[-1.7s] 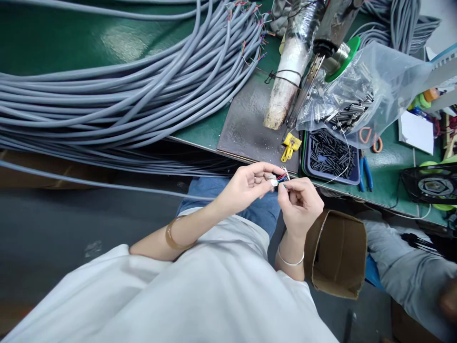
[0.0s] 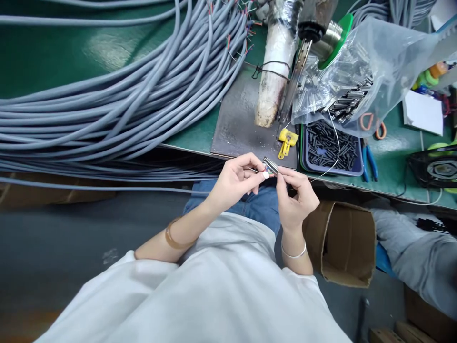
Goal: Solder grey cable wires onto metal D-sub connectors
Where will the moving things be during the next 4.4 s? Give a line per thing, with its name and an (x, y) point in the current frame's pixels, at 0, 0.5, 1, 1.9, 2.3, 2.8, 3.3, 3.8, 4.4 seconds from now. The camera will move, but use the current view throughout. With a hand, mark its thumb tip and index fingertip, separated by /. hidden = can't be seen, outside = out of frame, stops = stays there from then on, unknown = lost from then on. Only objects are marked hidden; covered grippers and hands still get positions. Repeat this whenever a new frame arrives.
metal D-sub connector: (271, 167) (274, 149) (276, 145) (274, 149) (274, 144) (275, 140) stops
grey cable: (136, 189) (140, 181) (141, 174) (141, 177) (142, 171) (141, 165) (139, 162) stops
thin solder wire: (338, 148) (337, 143) (340, 136) (341, 138) (340, 137) (340, 134) stops
left hand: (271, 175)/(261, 173) (273, 155)/(263, 156) (275, 151)/(265, 150) (271, 156)/(262, 155) (270, 151)/(264, 149) (272, 146)/(265, 146) (270, 143)/(266, 146) (270, 148)/(265, 148) (272, 144)/(267, 146)
right hand: (278, 178)/(279, 179) (280, 167)/(281, 172) (287, 156)/(286, 157) (286, 166)/(289, 166) (281, 161)/(282, 165) (282, 157)/(283, 160) (281, 154)/(282, 158) (280, 158)/(280, 162) (281, 151)/(280, 151)

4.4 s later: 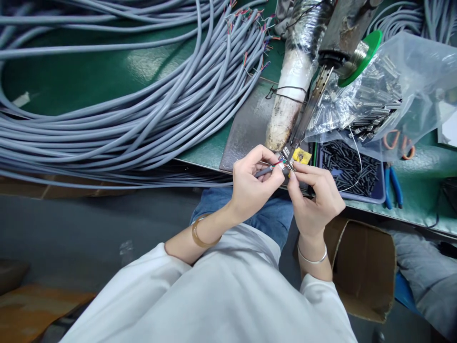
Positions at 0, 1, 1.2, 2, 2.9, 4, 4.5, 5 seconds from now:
metal D-sub connector: (286, 161) (285, 171) (286, 169) (289, 161) (286, 168) (278, 204) (283, 198) (277, 202)
grey cable: (146, 187) (145, 198) (154, 197) (156, 188) (147, 187) (119, 206) (119, 223) (119, 216)
thin solder wire: (361, 164) (361, 170) (363, 170) (363, 163) (360, 163) (349, 187) (342, 179) (348, 186)
left hand: (282, 167)/(277, 169) (282, 175)/(270, 175) (283, 176)/(274, 174) (283, 168)/(277, 168) (282, 176)/(276, 175) (271, 221)/(277, 229) (277, 202)/(268, 198) (275, 195)/(264, 189)
right hand: (291, 174)/(290, 177) (313, 193)/(320, 190) (293, 188)/(292, 190) (293, 180)/(294, 182) (292, 185)/(293, 187) (281, 202)/(290, 206) (301, 204)/(300, 192) (288, 212)/(282, 203)

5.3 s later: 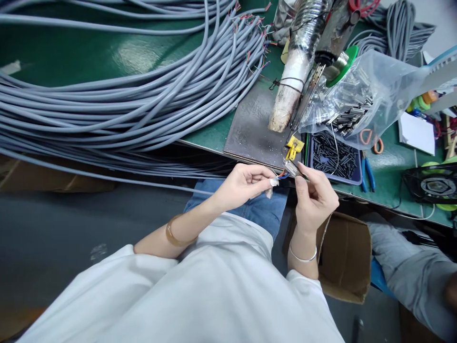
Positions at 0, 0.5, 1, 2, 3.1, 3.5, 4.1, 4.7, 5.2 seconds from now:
metal D-sub connector: (292, 170) (287, 166) (286, 162) (288, 177) (281, 157) (284, 147) (285, 141) (286, 141) (282, 147)
grey cable: (143, 184) (139, 191) (142, 184) (145, 177) (156, 173) (165, 164) (168, 159) (163, 156) (158, 158)
thin solder wire: (337, 152) (329, 153) (337, 158) (323, 152) (337, 150) (335, 148) (338, 143) (341, 141) (333, 143)
left hand: (282, 182)/(276, 183) (278, 177)/(274, 187) (273, 174)/(276, 166) (281, 184)/(281, 188) (282, 163)/(270, 163) (282, 154)/(275, 155) (282, 149)/(277, 150) (282, 150)/(278, 152) (279, 156)/(273, 156)
right hand: (299, 177)/(300, 165) (285, 175)/(284, 168) (278, 181)/(275, 181) (290, 176)/(284, 165) (293, 174)/(295, 172) (288, 163)/(288, 164) (288, 156)/(288, 157) (288, 154)/(288, 153) (285, 160)/(284, 164)

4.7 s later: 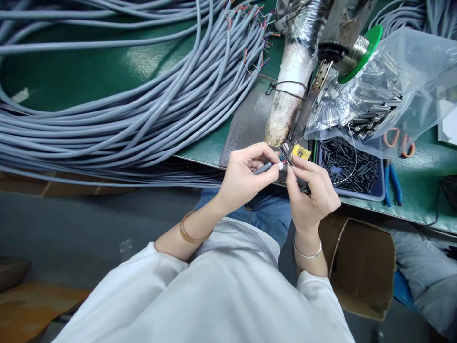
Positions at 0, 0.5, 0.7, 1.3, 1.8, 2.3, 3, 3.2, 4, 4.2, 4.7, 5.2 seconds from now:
metal D-sub connector: (286, 155) (282, 161) (287, 185) (292, 260) (281, 187) (286, 202) (286, 209) (286, 211) (293, 195) (289, 189) (295, 190) (293, 195)
grey cable: (143, 186) (139, 187) (137, 190) (97, 199) (102, 219) (137, 203) (133, 204) (133, 210) (132, 205) (135, 192) (135, 191) (131, 210)
thin solder wire: (356, 157) (345, 159) (358, 162) (391, 151) (395, 154) (333, 167) (330, 169) (329, 170) (329, 167) (339, 169) (333, 169) (334, 171)
left hand: (282, 166)/(277, 168) (279, 172)/(273, 171) (279, 194)/(278, 194) (278, 265)/(280, 262) (278, 187)/(276, 184) (285, 202)/(281, 200) (282, 209)/(280, 205) (273, 208)/(275, 193) (277, 210)/(276, 215) (275, 206)/(277, 207) (272, 202)/(277, 204) (276, 205)/(281, 197)
right hand: (290, 170)/(288, 171) (286, 177)/(284, 182) (309, 200)/(303, 194) (344, 163)/(346, 164) (350, 166)/(352, 170) (305, 196)/(300, 196) (288, 197)/(285, 202) (281, 201)/(280, 205) (294, 201)/(292, 187) (290, 193)/(289, 183) (289, 202)/(287, 205) (294, 204)/(297, 188)

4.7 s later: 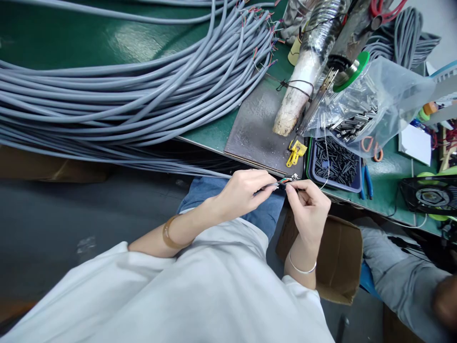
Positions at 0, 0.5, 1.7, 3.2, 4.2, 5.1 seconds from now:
metal D-sub connector: (294, 177) (294, 180) (282, 159) (285, 148) (287, 148) (285, 153)
grey cable: (143, 165) (145, 180) (156, 170) (160, 154) (162, 154) (156, 158)
thin solder wire: (328, 160) (328, 162) (331, 156) (333, 150) (332, 146) (334, 145)
left hand: (274, 187)/(278, 189) (281, 186)/(284, 181) (276, 168)/(275, 170) (276, 156)/(279, 157) (277, 156)/(280, 159) (281, 161)/(280, 161)
right hand: (289, 187)/(286, 191) (293, 189)/(295, 177) (291, 175)/(294, 181) (289, 161)/(290, 163) (290, 162)/(290, 165) (311, 174)/(320, 166)

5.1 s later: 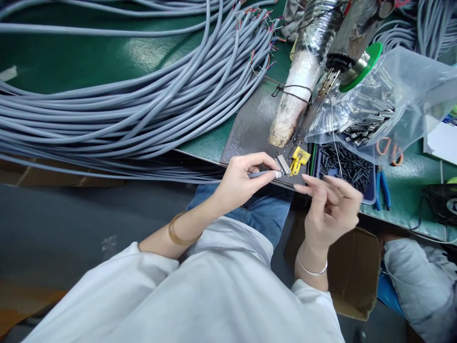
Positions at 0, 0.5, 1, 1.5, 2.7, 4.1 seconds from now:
metal D-sub connector: (283, 164) (285, 159) (287, 156) (285, 158) (282, 175) (288, 158)
grey cable: (143, 177) (153, 183) (156, 178) (156, 178) (138, 180) (154, 170)
thin solder wire: (338, 155) (335, 157) (332, 155) (331, 154) (332, 161) (325, 153)
left hand: (279, 173)/(278, 173) (280, 167)/(277, 166) (283, 163)/(278, 161) (279, 165)/(277, 165) (276, 185)/(277, 185) (278, 165)/(285, 165)
right hand: (313, 188)/(322, 179) (289, 173)/(290, 175) (290, 171)/(291, 173) (288, 172)/(289, 175) (289, 188)/(289, 189) (292, 175)/(293, 177)

